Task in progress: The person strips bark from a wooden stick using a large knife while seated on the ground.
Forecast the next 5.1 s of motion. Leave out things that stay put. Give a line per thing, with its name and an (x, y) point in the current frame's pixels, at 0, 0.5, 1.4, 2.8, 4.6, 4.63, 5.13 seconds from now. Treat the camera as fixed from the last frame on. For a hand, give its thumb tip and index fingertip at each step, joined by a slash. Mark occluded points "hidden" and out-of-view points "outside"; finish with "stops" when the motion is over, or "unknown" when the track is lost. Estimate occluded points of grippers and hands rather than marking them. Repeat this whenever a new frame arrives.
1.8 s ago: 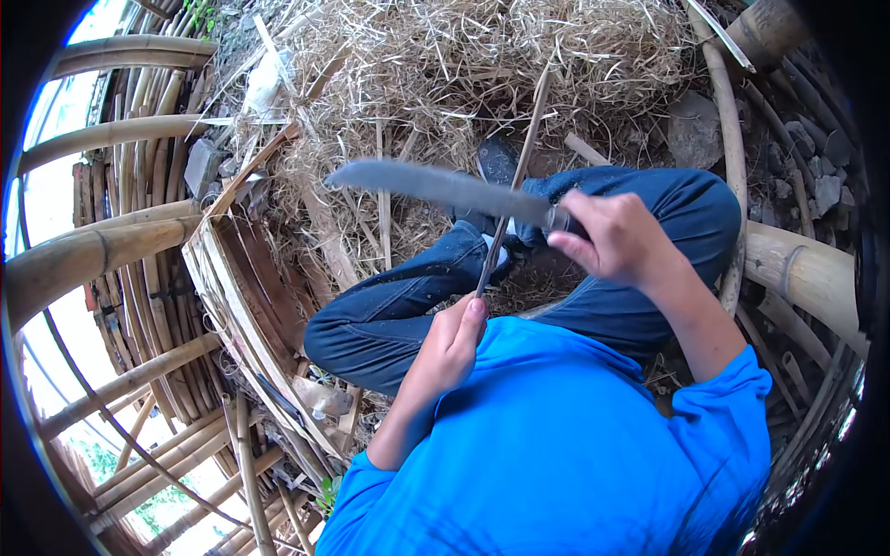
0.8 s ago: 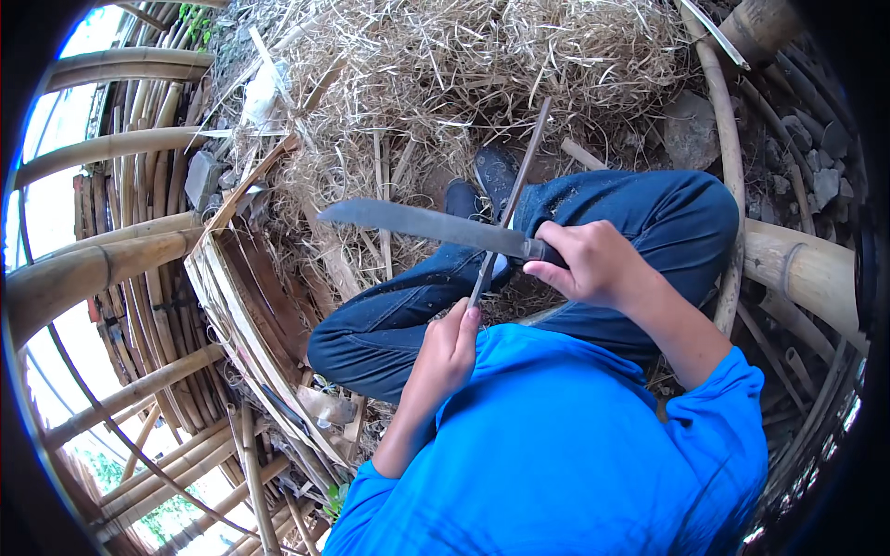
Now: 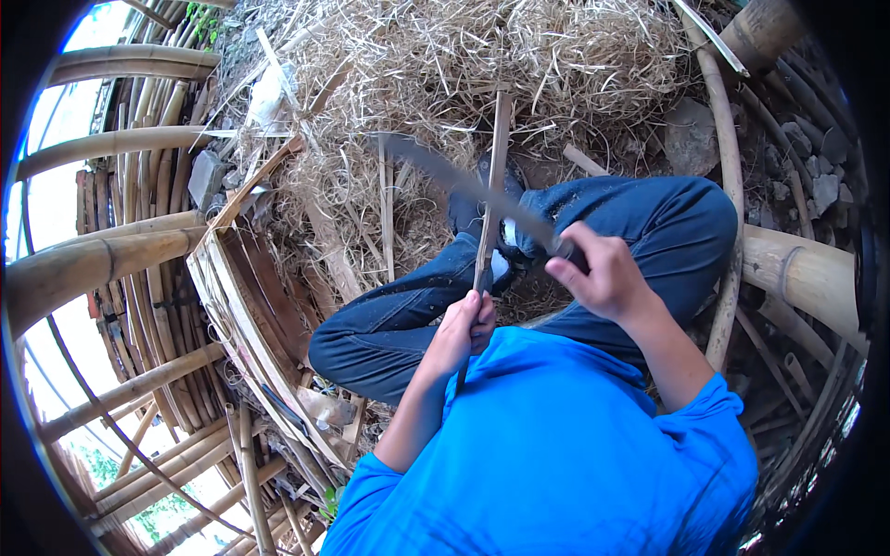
large knife with black handle: (484, 193) (535, 153) (489, 190) (488, 156) (480, 145) stops
thin wooden stick: (488, 236) (514, 240) (494, 233) (485, 230) (479, 233) stops
left hand: (473, 282)/(478, 317) (490, 304)/(494, 324) (472, 287)/(470, 297) (471, 289)/(468, 300) (469, 289)/(468, 300) stops
right hand: (546, 261)/(563, 245) (595, 201)/(618, 193) (562, 212)/(588, 194) (565, 181)/(574, 175) (555, 171)/(563, 165) (555, 169)/(563, 164) (551, 167)/(559, 159)

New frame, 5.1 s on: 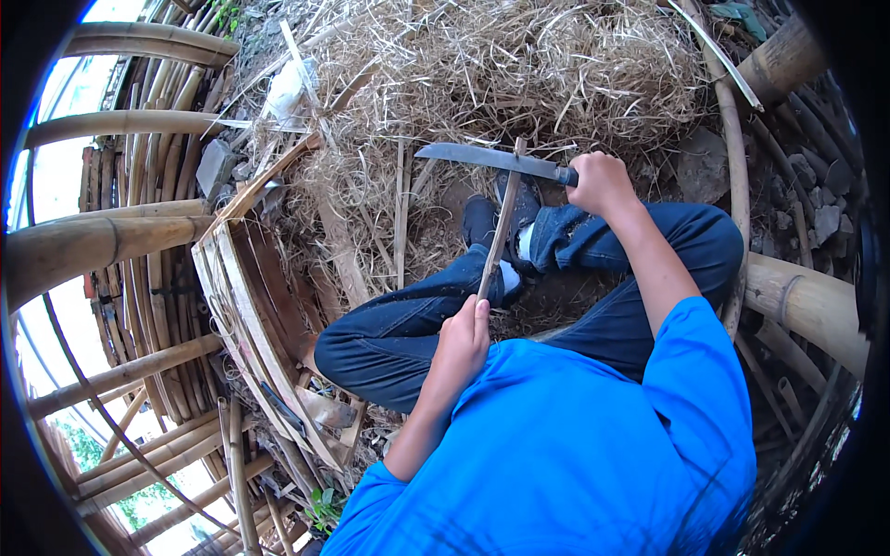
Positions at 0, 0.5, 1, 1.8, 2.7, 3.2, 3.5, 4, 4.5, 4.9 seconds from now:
large knife with black handle: (501, 160) (491, 143) (489, 183) (595, 207) (505, 175) (514, 167) (544, 148) (581, 128) (483, 234) (512, 180)
thin wooden stick: (496, 245) (491, 239) (498, 255) (492, 224) (508, 246) (518, 245) (516, 259) (516, 244) (514, 232) (510, 244)
left hand: (482, 296)/(481, 310) (480, 293)/(482, 310) (485, 303)/(487, 314) (478, 287)/(476, 300) (492, 298)/(485, 308) (499, 296)/(492, 306) (497, 304)/(488, 314) (492, 306)/(485, 317) (498, 287)/(491, 295) (494, 288)/(485, 294)
right hand: (569, 187)/(577, 180) (566, 173)/(575, 166) (570, 198)/(576, 190) (586, 219)/(593, 230) (578, 218)/(586, 212) (580, 210)/(588, 206) (598, 191)/(606, 189) (623, 176)/(630, 181) (562, 265)/(568, 258) (590, 220)/(596, 215)

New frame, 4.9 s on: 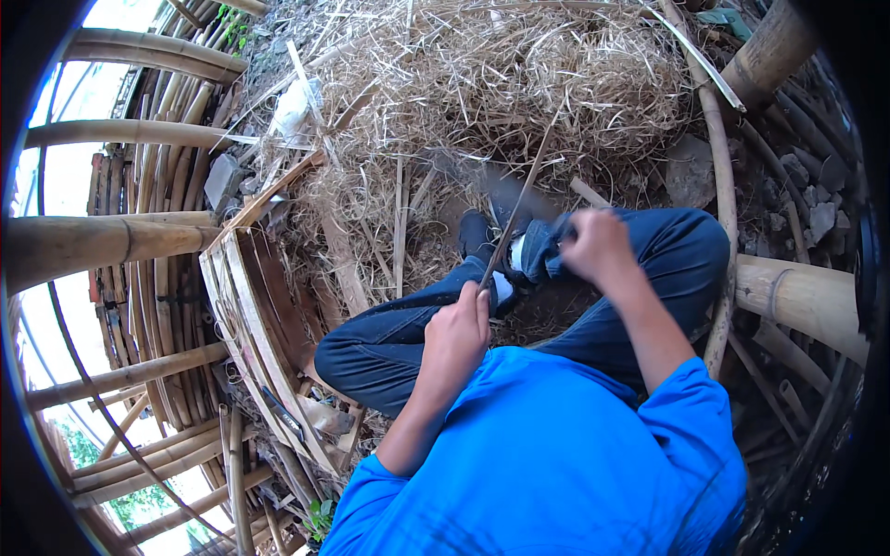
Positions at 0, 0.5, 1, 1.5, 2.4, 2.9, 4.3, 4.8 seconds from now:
large knife with black handle: (503, 192) (506, 167) (463, 233) (475, 232) (564, 141) (521, 179) (504, 201) (639, 110)
thin wooden stick: (499, 250) (481, 237) (510, 230) (506, 249) (489, 237) (515, 260) (514, 247) (523, 278)
left hand: (484, 292)/(476, 298) (473, 282)/(484, 297) (491, 283)/(501, 299) (486, 305)/(488, 321) (475, 305)/(481, 317) (486, 323)/(484, 333) (496, 298)/(497, 314) (495, 327)/(495, 345)
right hand: (578, 228)/(584, 224) (544, 229)/(560, 229) (530, 273)/(554, 254) (559, 261)/(587, 248) (605, 201)/(615, 208) (585, 210)/(606, 206) (580, 223)/(587, 212) (665, 156)/(671, 164)

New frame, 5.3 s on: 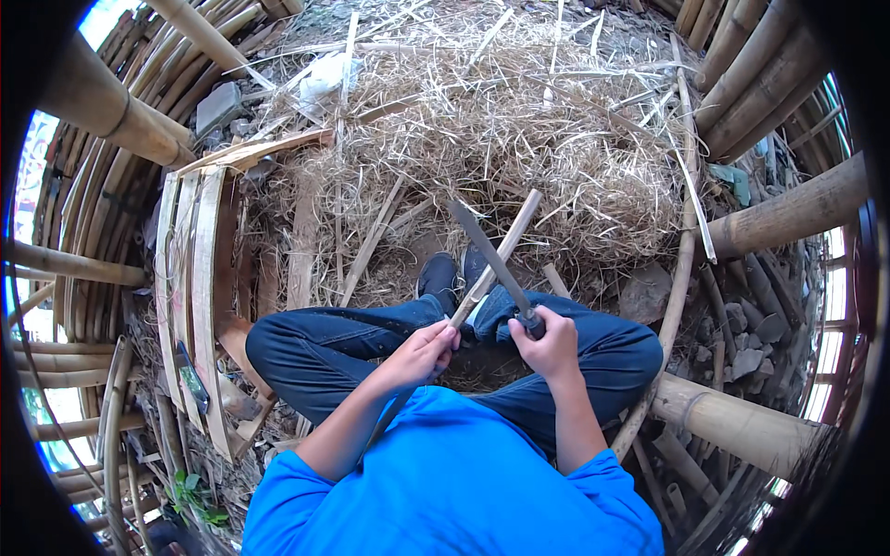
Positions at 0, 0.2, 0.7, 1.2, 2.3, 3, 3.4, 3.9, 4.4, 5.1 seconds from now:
large knife with black handle: (499, 268) (489, 268) (571, 284) (474, 271) (477, 271) (605, 236) (489, 263) (573, 240) (512, 254) (568, 242)
thin wooden stick: (471, 299) (484, 301) (475, 294) (483, 300) (485, 297) (476, 318) (482, 301) (490, 305) (486, 300) (484, 300)
left hand: (452, 324)/(454, 341) (463, 336)/(462, 354) (453, 331)/(451, 354) (457, 339)/(452, 361) (460, 325)/(459, 347) (444, 353)/(435, 363) (453, 336)/(442, 348) (458, 343)/(448, 357) (461, 336)/(455, 352) (465, 318)/(452, 345)
right hand: (514, 319)/(530, 323) (527, 308)/(539, 307) (555, 295)/(558, 302) (529, 305)/(534, 302) (510, 323)/(524, 313) (607, 277)/(614, 287) (523, 315)/(537, 312) (577, 296)/(578, 304) (536, 301)/(546, 302) (564, 299)/(556, 290)

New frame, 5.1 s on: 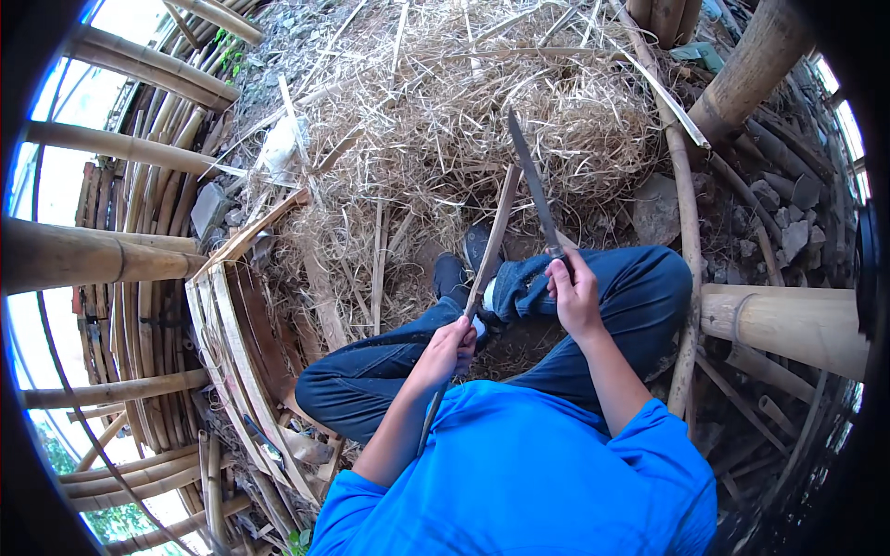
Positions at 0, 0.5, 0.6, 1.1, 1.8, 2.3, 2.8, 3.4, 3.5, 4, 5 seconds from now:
large knife with black handle: (538, 197) (520, 210) (540, 199) (522, 214) (549, 185) (551, 187) (555, 195) (547, 194) (511, 249) (522, 229) (520, 244)
thin wooden stick: (478, 286) (491, 285) (498, 284) (493, 285) (492, 283) (491, 280) (488, 284) (489, 278) (485, 284) (489, 283) (481, 285)
left hand: (465, 311)/(464, 339) (469, 326)/(471, 339) (469, 327)/(469, 339) (463, 337)/(460, 349) (461, 343)/(455, 353) (461, 339)/(456, 349) (458, 340)/(455, 352) (459, 335)/(453, 346) (457, 337)/(452, 348) (463, 339)/(455, 349) (455, 340)/(450, 347)
right hand: (555, 255)/(548, 249) (574, 247)/(569, 240) (581, 245)/(576, 238) (576, 252)/(571, 244) (590, 242)/(585, 226) (589, 248)/(585, 232) (590, 250)/(587, 232) (582, 257)/(578, 244) (573, 272)/(570, 257) (579, 269)/(576, 250) (575, 277)/(569, 260)

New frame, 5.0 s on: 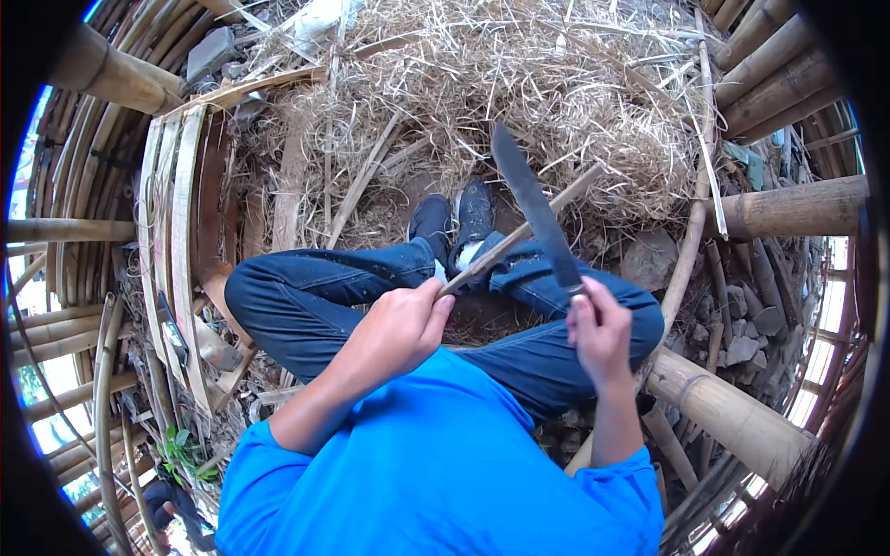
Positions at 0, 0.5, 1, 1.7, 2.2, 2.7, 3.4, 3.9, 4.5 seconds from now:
large knife with black handle: (545, 227) (573, 221) (595, 210) (560, 227) (512, 251) (510, 250) (516, 247) (521, 234) (515, 244)
right hand: (586, 285)/(582, 265) (580, 288)/(579, 270) (578, 287)/(575, 271) (572, 289)/(568, 272) (547, 299)/(542, 284) (540, 301)/(532, 288) (548, 297)/(529, 290) (549, 291)/(535, 280) (545, 292)/(528, 285)

